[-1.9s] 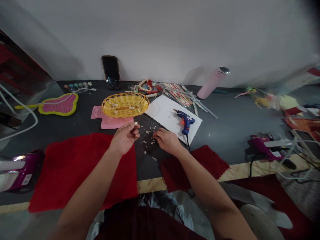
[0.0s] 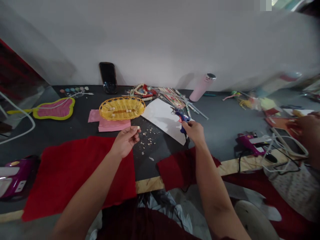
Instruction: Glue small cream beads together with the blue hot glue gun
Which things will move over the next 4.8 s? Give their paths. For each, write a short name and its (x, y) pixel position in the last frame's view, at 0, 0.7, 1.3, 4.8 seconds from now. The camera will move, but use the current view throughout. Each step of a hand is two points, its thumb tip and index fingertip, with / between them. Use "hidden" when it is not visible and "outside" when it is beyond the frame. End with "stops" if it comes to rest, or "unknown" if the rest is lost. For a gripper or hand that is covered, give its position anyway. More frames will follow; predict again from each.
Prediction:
blue hot glue gun: (183, 119) (163, 121) (159, 129) (159, 129)
left hand: (137, 129)/(138, 129) (132, 126)/(133, 126) (132, 127)/(132, 128) (134, 129)/(134, 130)
right hand: (184, 122)/(185, 127) (164, 133)/(162, 126) (160, 137)/(156, 135) (160, 137)/(157, 137)

